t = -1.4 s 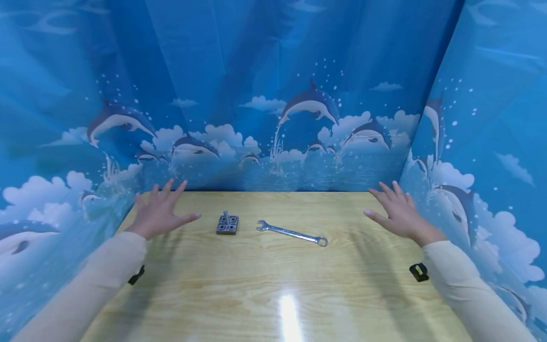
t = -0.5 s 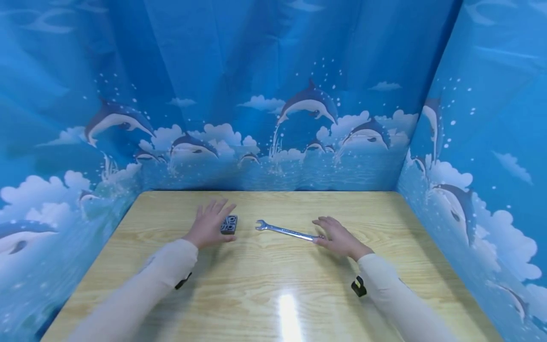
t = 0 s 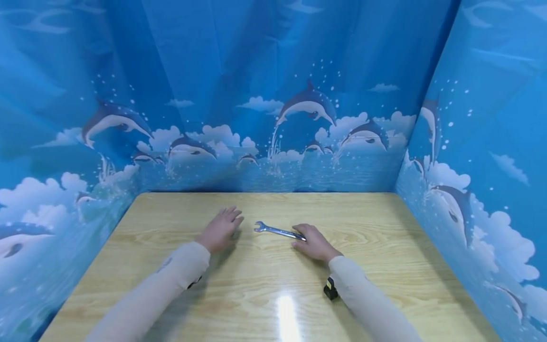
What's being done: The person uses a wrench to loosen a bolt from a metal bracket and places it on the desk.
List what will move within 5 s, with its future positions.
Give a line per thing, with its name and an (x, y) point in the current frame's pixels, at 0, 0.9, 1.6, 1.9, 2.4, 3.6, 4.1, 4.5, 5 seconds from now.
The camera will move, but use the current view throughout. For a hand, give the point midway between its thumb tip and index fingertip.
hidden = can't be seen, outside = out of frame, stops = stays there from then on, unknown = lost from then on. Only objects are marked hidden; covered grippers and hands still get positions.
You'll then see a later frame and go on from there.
left hand: (239, 230) (222, 223) (222, 224) (220, 223) (219, 225) (219, 229) (220, 220) (223, 224) (226, 229)

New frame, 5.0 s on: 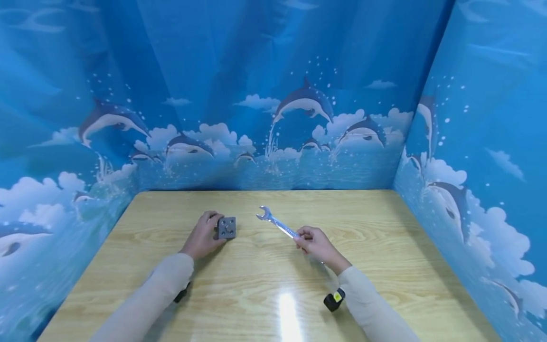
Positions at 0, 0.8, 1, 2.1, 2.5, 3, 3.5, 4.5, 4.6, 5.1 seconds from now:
silver combination wrench: (292, 234) (291, 238) (288, 242) (277, 248) (276, 253) (274, 258) (272, 259) (284, 235) (286, 232) (286, 228)
square metal bracket with bolt: (227, 228) (238, 220) (239, 221) (242, 218) (241, 218) (242, 223) (243, 224) (255, 256) (257, 260) (257, 255)
left hand: (223, 227) (233, 219) (235, 220) (242, 219) (241, 219) (242, 224) (243, 225) (252, 253) (255, 256) (255, 251)
right hand: (294, 239) (293, 244) (289, 245) (277, 254) (272, 254) (267, 259) (267, 260) (283, 235) (283, 232) (286, 228)

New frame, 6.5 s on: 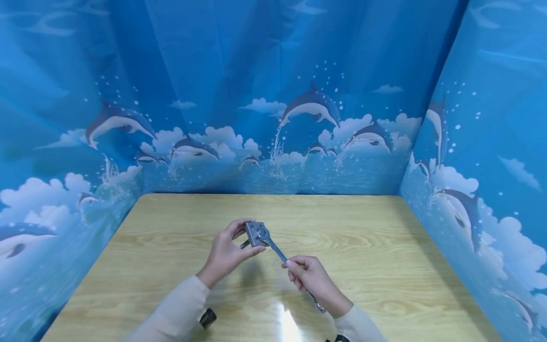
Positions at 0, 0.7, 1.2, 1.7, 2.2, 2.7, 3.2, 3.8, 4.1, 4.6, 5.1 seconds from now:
silver combination wrench: (288, 264) (295, 239) (291, 232) (293, 233) (308, 237) (296, 254) (284, 264) (284, 262) (286, 258) (293, 244) (288, 235)
square metal bracket with bolt: (257, 235) (264, 249) (270, 266) (267, 262) (257, 241) (252, 235) (252, 236) (254, 238) (256, 242) (262, 253) (265, 265)
left hand: (257, 235) (262, 248) (267, 264) (265, 261) (256, 240) (250, 233) (252, 233) (253, 237) (255, 241) (259, 252) (264, 264)
right hand: (283, 265) (291, 242) (287, 235) (291, 234) (303, 238) (291, 255) (280, 263) (279, 264) (282, 260) (288, 246) (284, 238)

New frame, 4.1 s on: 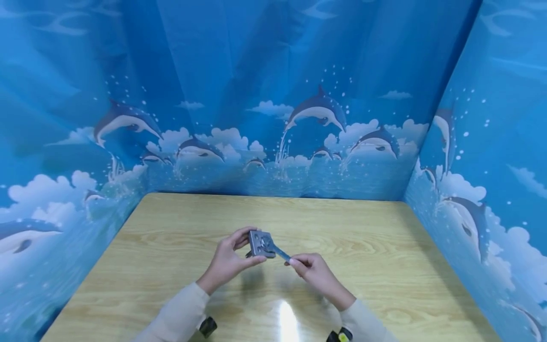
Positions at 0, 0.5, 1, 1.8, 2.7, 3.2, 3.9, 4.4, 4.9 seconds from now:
silver combination wrench: (291, 260) (298, 246) (293, 237) (294, 237) (308, 244) (294, 267) (286, 280) (288, 273) (296, 256)
square metal bracket with bolt: (262, 244) (268, 255) (271, 267) (275, 274) (264, 244) (261, 240) (261, 241) (261, 241) (267, 248)
left hand: (261, 243) (264, 253) (269, 266) (273, 271) (262, 243) (262, 240) (262, 240) (262, 242) (265, 249)
right hand: (287, 263) (293, 248) (290, 241) (291, 241) (305, 245) (290, 268) (277, 276) (281, 274) (292, 259)

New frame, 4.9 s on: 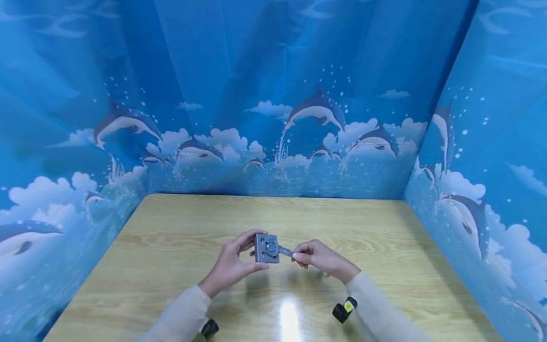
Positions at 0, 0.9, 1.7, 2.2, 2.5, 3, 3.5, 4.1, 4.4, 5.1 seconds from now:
silver combination wrench: (296, 256) (294, 239) (304, 235) (315, 246) (306, 260) (291, 270) (287, 278) (289, 272) (292, 258) (294, 234)
square metal bracket with bolt: (267, 248) (279, 281) (276, 277) (267, 248) (264, 241) (262, 239) (264, 239) (261, 240) (263, 241) (272, 264)
left hand: (265, 249) (278, 278) (273, 272) (264, 247) (262, 242) (262, 239) (263, 239) (262, 240) (261, 241) (270, 263)
right hand: (292, 259) (289, 248) (301, 238) (309, 245) (300, 257) (285, 265) (278, 269) (280, 267) (285, 258) (288, 240)

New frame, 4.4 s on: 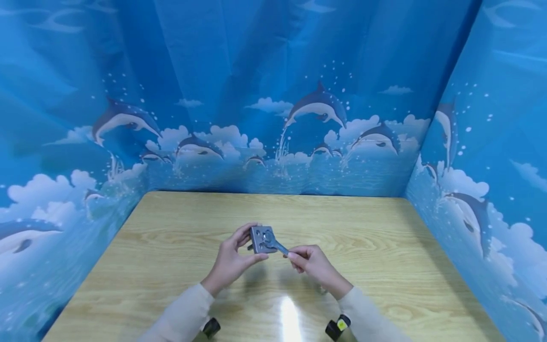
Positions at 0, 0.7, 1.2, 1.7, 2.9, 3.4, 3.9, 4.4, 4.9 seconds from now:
silver combination wrench: (292, 256) (294, 232) (290, 233) (307, 231) (297, 269) (290, 277) (295, 268) (299, 248) (296, 234)
square metal bracket with bolt: (263, 239) (272, 263) (279, 275) (273, 264) (265, 240) (265, 242) (267, 244) (270, 251) (275, 261)
left hand: (262, 239) (271, 261) (277, 271) (270, 260) (265, 240) (265, 242) (266, 245) (267, 253) (273, 261)
right hand: (285, 256) (288, 238) (284, 243) (300, 234) (289, 266) (282, 272) (287, 269) (293, 250) (291, 239)

